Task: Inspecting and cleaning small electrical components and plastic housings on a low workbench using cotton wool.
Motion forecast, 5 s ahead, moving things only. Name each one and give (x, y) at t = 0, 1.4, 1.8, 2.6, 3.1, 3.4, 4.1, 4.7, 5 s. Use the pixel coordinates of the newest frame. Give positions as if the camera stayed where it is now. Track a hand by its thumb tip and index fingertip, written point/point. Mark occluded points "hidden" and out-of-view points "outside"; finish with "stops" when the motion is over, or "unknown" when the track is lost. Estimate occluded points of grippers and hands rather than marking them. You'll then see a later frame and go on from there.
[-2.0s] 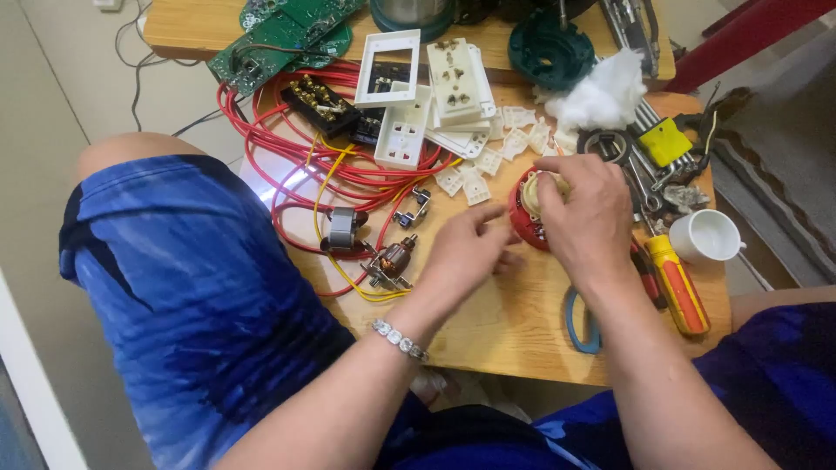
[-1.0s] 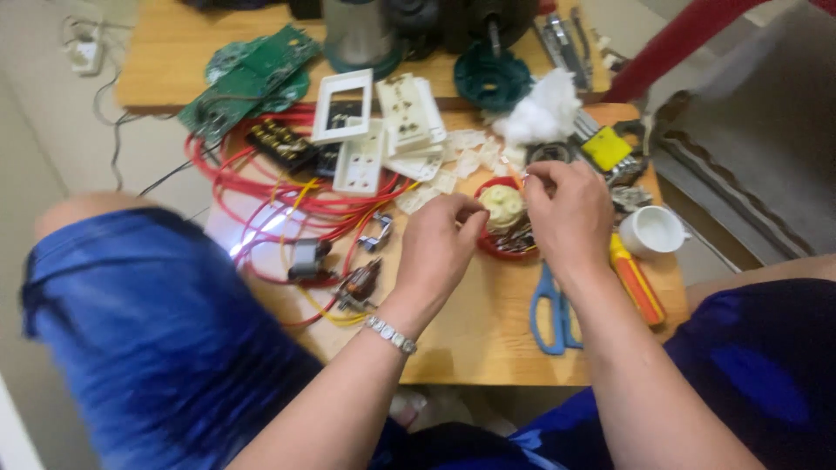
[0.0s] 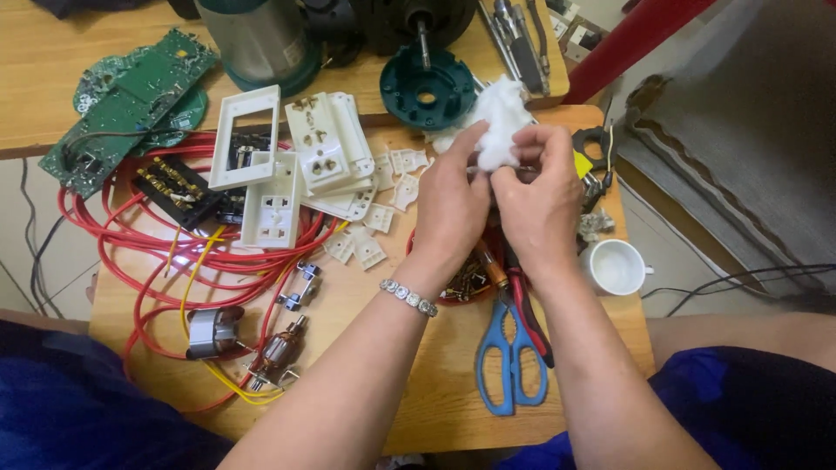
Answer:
large white cotton wool wad: (496, 124) (508, 154) (482, 161) (495, 162) (505, 129) (513, 119) (503, 114) (501, 133) (501, 133)
small white cotton tuft: hidden hidden (592, 148) (515, 191) hidden hidden hidden (550, 242) (546, 236)
left hand: (483, 169)/(485, 122) (503, 171)/(501, 166) (456, 173)/(454, 173) (461, 185)/(488, 146) (487, 147)/(480, 122) (494, 161)/(503, 114) (421, 185)/(430, 155) (382, 180)/(321, 132) (365, 181)/(320, 146)
right hand: (511, 169)/(521, 136) (556, 132)/(545, 142) (610, 136)/(594, 130) (511, 183)/(506, 182) (530, 163)/(536, 121) (523, 143)/(534, 135) (514, 139)/(542, 132) (535, 237)/(537, 212) (543, 238)/(538, 220)

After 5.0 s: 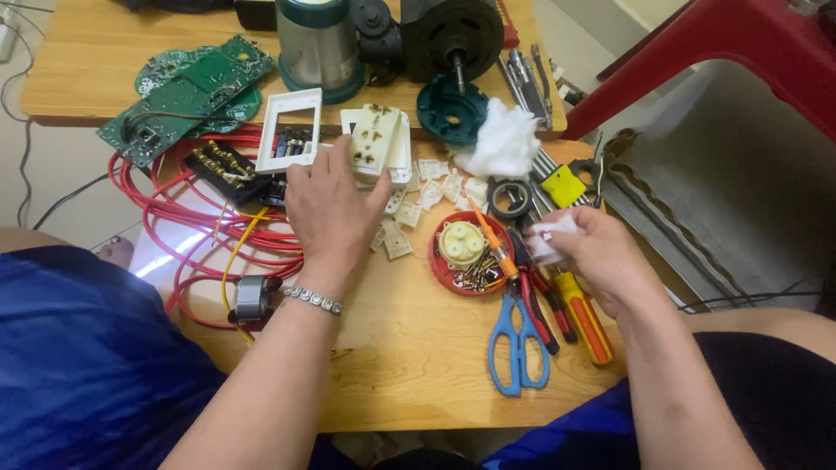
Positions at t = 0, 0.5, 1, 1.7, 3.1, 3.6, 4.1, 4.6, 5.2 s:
small white cotton tuft: (551, 236) (541, 241) (536, 240) (523, 228) (446, 242) (426, 248) (437, 244) stops
white rectangular socket cover frame: (290, 129) (309, 119) (321, 117) (317, 110) (419, 276) (411, 280) (412, 277) (401, 267) (332, 168)
left hand: (387, 177)/(348, 141) (345, 157)/(331, 144) (317, 147)/(314, 146) (259, 159)/(268, 157) (381, 271)/(384, 248) (394, 282)/(385, 255) (392, 279)/(375, 242) (380, 280)/(366, 241) (321, 205)/(285, 180)
right hand: (549, 237)/(543, 223) (540, 238)/(538, 223) (533, 256)/(535, 226) (523, 235)/(531, 223) (451, 248)/(452, 236) (431, 256)/(430, 247) (445, 245)/(441, 236) (450, 248)/(447, 233) (443, 247)/(440, 241)

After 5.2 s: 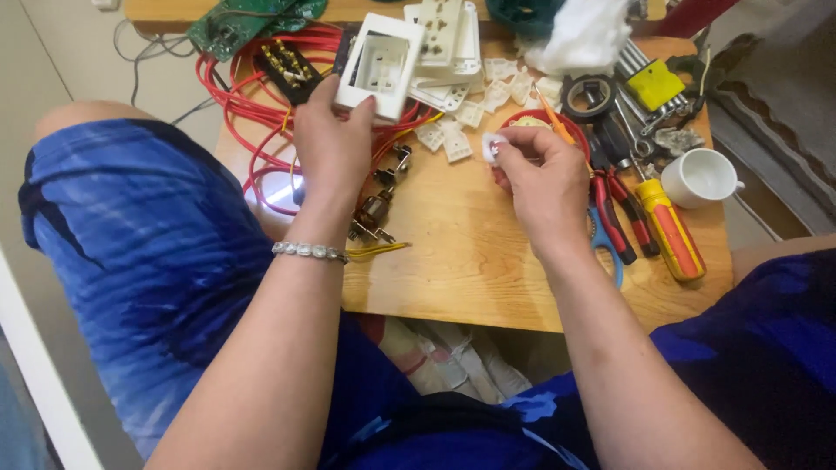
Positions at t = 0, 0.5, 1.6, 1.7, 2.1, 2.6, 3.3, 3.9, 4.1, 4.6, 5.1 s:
small white cotton tuft: (494, 148) (488, 150) (480, 139) (481, 138) (482, 137) (514, 118) (499, 136) (503, 139) (510, 138) stops
small metal motor brush bracket: (395, 166) (412, 151) (479, 158) (471, 151) (473, 150) (477, 131) (483, 128) (487, 132) (493, 138) stops
left hand: (367, 106)/(331, 81) (423, 167)/(402, 152) (478, 172)/(482, 163) (467, 163)/(474, 154) (471, 163)/(476, 156) (479, 157)/(474, 146) (480, 151)/(483, 138) (480, 159)/(484, 148) (486, 166)/(489, 150) (488, 163)/(488, 145) (488, 168)/(492, 152)
right hand: (498, 147)/(495, 143) (494, 155)/(493, 137) (500, 151)/(491, 133) (498, 152)/(492, 135) (500, 149)/(490, 134) (514, 132)/(515, 120) (510, 137)/(502, 126) (506, 145)/(506, 124) (511, 148)/(513, 125) (512, 143)/(510, 127) (508, 138)/(507, 128)

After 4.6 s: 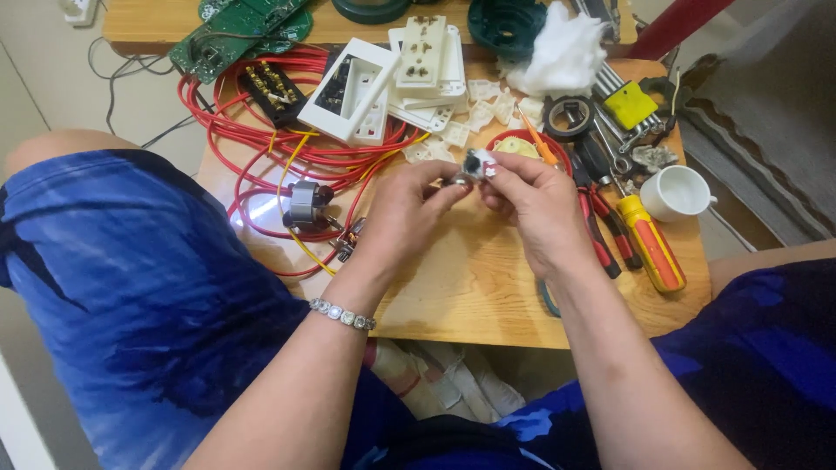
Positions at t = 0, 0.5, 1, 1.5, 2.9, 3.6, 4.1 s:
small white cotton tuft: (485, 162) (483, 162) (475, 162) (469, 164) (470, 157) (483, 151) (461, 154)
small metal motor brush bracket: (466, 171) (467, 172) (464, 168) (455, 163) (452, 171) (475, 173) (450, 165)
left hand: (465, 192)/(465, 174) (465, 197)/(469, 180) (460, 189)/(463, 181) (453, 186)/(457, 179) (435, 144)/(456, 150) (483, 181)/(473, 165) (464, 166)/(454, 144)
right hand: (488, 171)/(486, 155) (484, 167)/(482, 156) (480, 169)/(478, 159) (474, 173)/(472, 163) (475, 164)/(476, 153) (490, 151)/(495, 135) (472, 165)/(463, 146)

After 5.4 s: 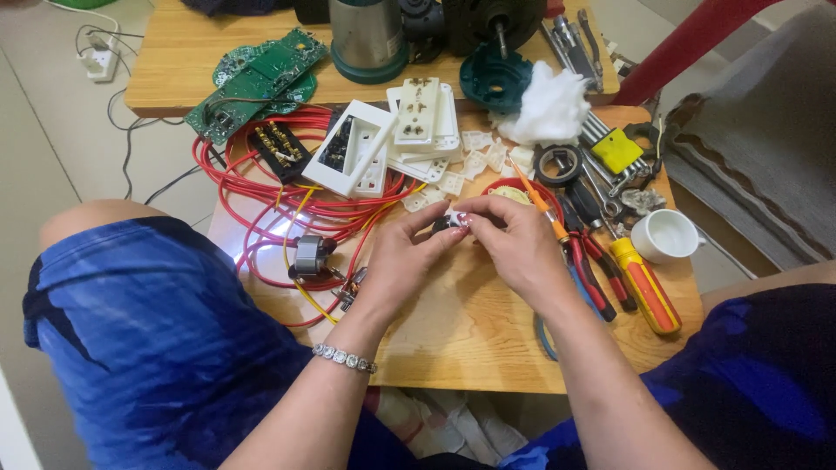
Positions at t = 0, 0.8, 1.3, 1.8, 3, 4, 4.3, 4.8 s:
small metal motor brush bracket: (445, 222) (448, 217) (447, 219) (450, 238) (448, 241) (458, 239) (461, 242) (450, 220)
left hand: (467, 236)/(447, 202) (459, 224)/(448, 204) (458, 234)/(448, 209) (452, 254)/(454, 232) (440, 253)/(455, 232) (461, 236)/(462, 220) (474, 242)/(463, 220) (462, 236)/(450, 209)
right hand: (472, 222)/(458, 206) (471, 222)/(464, 210) (471, 219)/(461, 205) (466, 227)/(460, 217) (467, 234)/(457, 225) (475, 220)/(466, 205) (469, 220)/(463, 208) (473, 218)/(471, 206)

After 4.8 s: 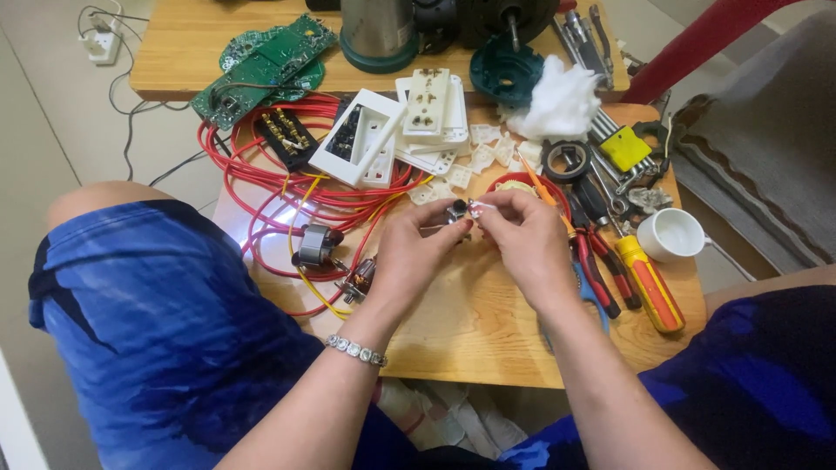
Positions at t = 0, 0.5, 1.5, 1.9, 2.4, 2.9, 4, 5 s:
left hand: (471, 231)/(458, 204) (466, 237)/(461, 209) (459, 236)/(461, 206) (461, 243)/(469, 216) (463, 244)/(471, 218) (461, 236)/(465, 207) (456, 236)/(459, 212) (455, 232)/(459, 205)

